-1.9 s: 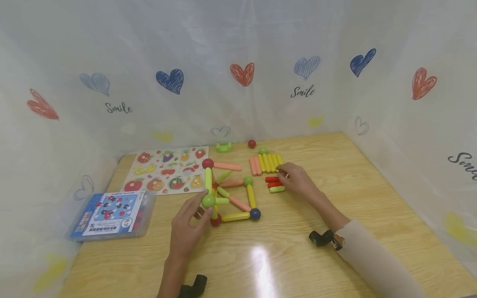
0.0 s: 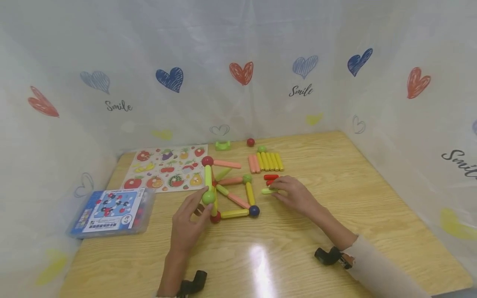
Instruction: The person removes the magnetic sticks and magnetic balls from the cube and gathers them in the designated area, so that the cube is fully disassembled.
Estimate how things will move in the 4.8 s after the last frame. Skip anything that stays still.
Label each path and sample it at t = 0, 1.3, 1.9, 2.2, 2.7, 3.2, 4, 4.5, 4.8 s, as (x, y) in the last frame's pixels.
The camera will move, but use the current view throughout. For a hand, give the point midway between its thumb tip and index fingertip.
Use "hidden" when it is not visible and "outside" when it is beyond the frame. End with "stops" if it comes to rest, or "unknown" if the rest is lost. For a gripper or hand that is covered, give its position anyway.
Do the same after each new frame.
long pink magnetic stick: (227, 164) (227, 164) (227, 164) (234, 171) (255, 168) (281, 156) (286, 160) stops
right hand: (270, 195) (266, 190) (233, 167) (234, 174) (257, 171) (282, 161) (288, 166) (283, 166) (256, 168)

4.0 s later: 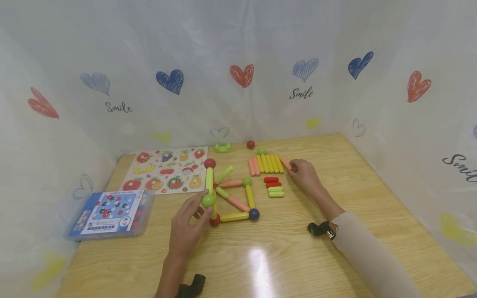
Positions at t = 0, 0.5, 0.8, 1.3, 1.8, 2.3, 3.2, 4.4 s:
long green magnetic stick: (224, 175) (224, 175) (224, 175) (224, 174) (225, 179) (254, 167) (294, 162) (285, 165)
right hand: (288, 168) (283, 169) (256, 170) (227, 169) (231, 178) (260, 169) (296, 165) (264, 181)

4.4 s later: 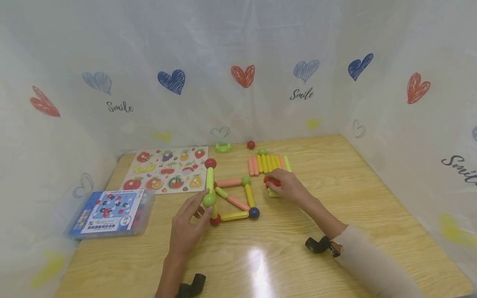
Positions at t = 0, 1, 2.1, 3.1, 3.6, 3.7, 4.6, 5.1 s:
red magnetic ball: (210, 164) (208, 164) (213, 163) (259, 139) (270, 148) stops
right hand: (265, 181) (207, 165) (206, 169) (256, 140) (268, 148) (268, 149) (239, 188) (235, 206)

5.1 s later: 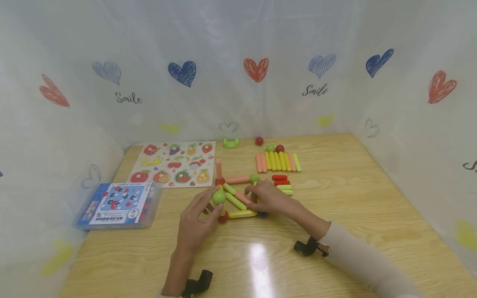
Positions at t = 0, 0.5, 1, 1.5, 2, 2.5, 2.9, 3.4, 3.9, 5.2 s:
long green magnetic stick: (236, 202) (236, 202) (236, 202) (236, 202) (236, 202) (236, 202) (236, 202) (236, 202) (236, 201) (296, 159)
long pink magnetic stick: (245, 200) (244, 197) (246, 200) (247, 200) (250, 192) (301, 157) (306, 161) stops
right hand: (244, 204) (242, 202) (244, 205) (244, 206) (251, 192) (301, 160) (306, 164) (290, 170) (237, 205) (299, 165)

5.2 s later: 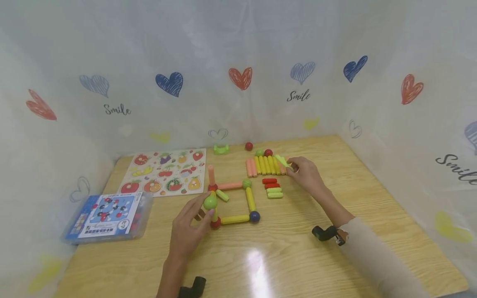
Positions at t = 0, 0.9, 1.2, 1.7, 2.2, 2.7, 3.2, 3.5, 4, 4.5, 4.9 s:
long green magnetic stick: (283, 161) (294, 164) stops
short green magnetic stick: (222, 195) (222, 195) (222, 195) (222, 195) (231, 195) (266, 198) (275, 200) stops
right hand: (286, 168) (294, 169) (257, 180) (220, 197) (230, 198) (269, 201) (280, 202) (274, 201) (227, 205) (205, 207) (208, 207)

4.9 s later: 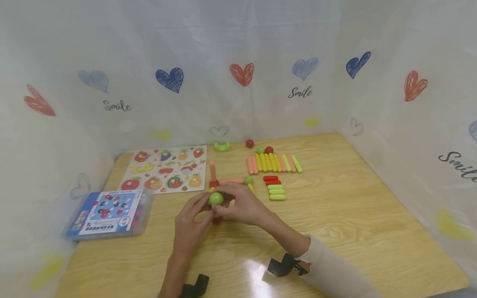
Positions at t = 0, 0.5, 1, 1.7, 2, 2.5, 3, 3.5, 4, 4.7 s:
green magnetic ball: (216, 199) (229, 182) (274, 142) (278, 149) stops
long yellow magnetic stick: hidden (214, 193) (214, 193) (214, 193) (214, 193) (212, 196) (225, 184) (258, 164) (302, 157) (300, 162)
right hand: (209, 205) (223, 184) (271, 143) (277, 147) (269, 147) (210, 194) (216, 189) (260, 166) (303, 159) (300, 167)

